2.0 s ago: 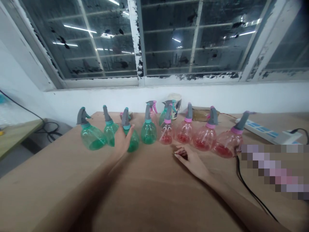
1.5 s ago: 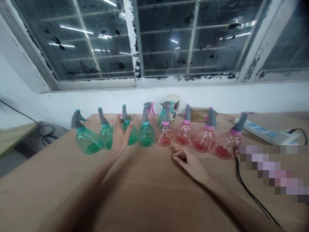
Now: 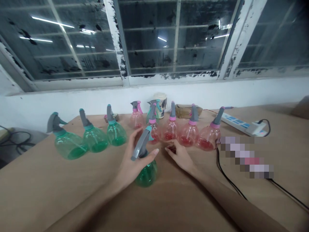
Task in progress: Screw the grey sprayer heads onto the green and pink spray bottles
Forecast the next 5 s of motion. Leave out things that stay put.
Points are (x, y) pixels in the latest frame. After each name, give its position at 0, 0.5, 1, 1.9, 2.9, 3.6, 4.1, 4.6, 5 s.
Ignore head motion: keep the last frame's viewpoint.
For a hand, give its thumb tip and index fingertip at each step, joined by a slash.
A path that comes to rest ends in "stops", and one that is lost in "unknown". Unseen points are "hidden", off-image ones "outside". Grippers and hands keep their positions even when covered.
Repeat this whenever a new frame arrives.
green spray bottle: (145, 165) (156, 160) (157, 160) (159, 158) (158, 159) stops
left hand: (153, 149)/(144, 132) (161, 147)/(164, 146) unknown

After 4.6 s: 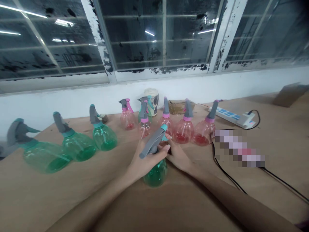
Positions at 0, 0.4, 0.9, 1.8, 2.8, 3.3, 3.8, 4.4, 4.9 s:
green spray bottle: (154, 164) (155, 165) (155, 164) (156, 164) (156, 163) (156, 163) (155, 164) (154, 164) (125, 149)
left hand: (168, 146)/(170, 141) (169, 145)/(166, 148) (167, 148)/(168, 139) (170, 149)/(173, 144) (168, 147)/(169, 134) (170, 146)/(170, 135) (168, 144)/(165, 148) (157, 149)/(156, 147) (128, 139)/(122, 138)

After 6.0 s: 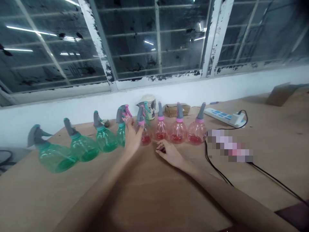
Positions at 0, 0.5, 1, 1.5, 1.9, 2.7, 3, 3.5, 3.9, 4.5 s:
pink spray bottle: (144, 131) (143, 146) (142, 154) (141, 158) (140, 162) (142, 165) (142, 165) (142, 166) (140, 162) (142, 162)
left hand: (143, 126)/(135, 119) (143, 137)/(138, 133) (145, 137)/(136, 120) unknown
right hand: (159, 151)/(157, 146) (159, 150)/(157, 145) (159, 150)/(157, 145) (158, 151)/(157, 147) (153, 158)/(152, 150) (154, 159)/(150, 149) (155, 158)/(151, 149) stops

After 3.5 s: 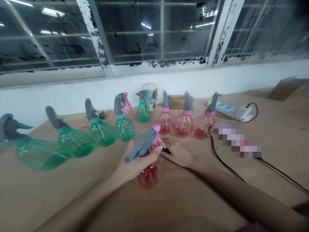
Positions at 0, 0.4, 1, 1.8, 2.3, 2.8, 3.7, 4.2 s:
left hand: (158, 149)/(158, 150) (159, 144)/(156, 150) (151, 147)/(155, 141) (150, 146)/(151, 148) (154, 143)/(152, 144) (154, 144)/(152, 149) (149, 148)/(147, 147) (155, 144)/(154, 144)

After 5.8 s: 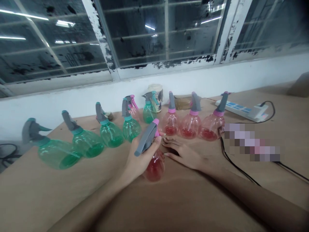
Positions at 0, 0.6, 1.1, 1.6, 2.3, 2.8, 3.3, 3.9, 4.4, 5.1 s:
pink spray bottle: (154, 159) (153, 159) (153, 159) (153, 159) (151, 147) (152, 124) (152, 119) stops
left hand: (159, 140)/(159, 141) (162, 142)/(155, 149) (158, 142)/(157, 144) (160, 142)/(157, 145) (155, 130)/(153, 127) (158, 108)/(148, 101) (162, 127)/(141, 108) (169, 141)/(158, 127) (177, 124)/(166, 109) (176, 117)/(171, 116)

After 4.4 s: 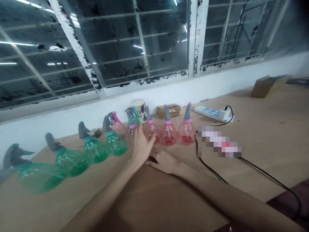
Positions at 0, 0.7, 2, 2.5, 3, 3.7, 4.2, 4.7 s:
pink spray bottle: (151, 130) (151, 135) hidden (134, 166) (134, 167) (132, 175) (134, 170) hidden
left hand: (153, 135)/(143, 123) (153, 130)/(149, 128) unknown
right hand: (147, 163)/(145, 156) (146, 164)/(144, 157) (149, 161)/(150, 154) stops

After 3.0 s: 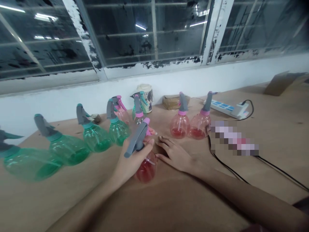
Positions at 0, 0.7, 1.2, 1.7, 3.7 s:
pink spray bottle: (145, 159) (142, 169) (142, 163) hidden (143, 160)
left hand: (152, 142)/(153, 139) (150, 148)/(147, 152) (145, 149)/(148, 145) unknown

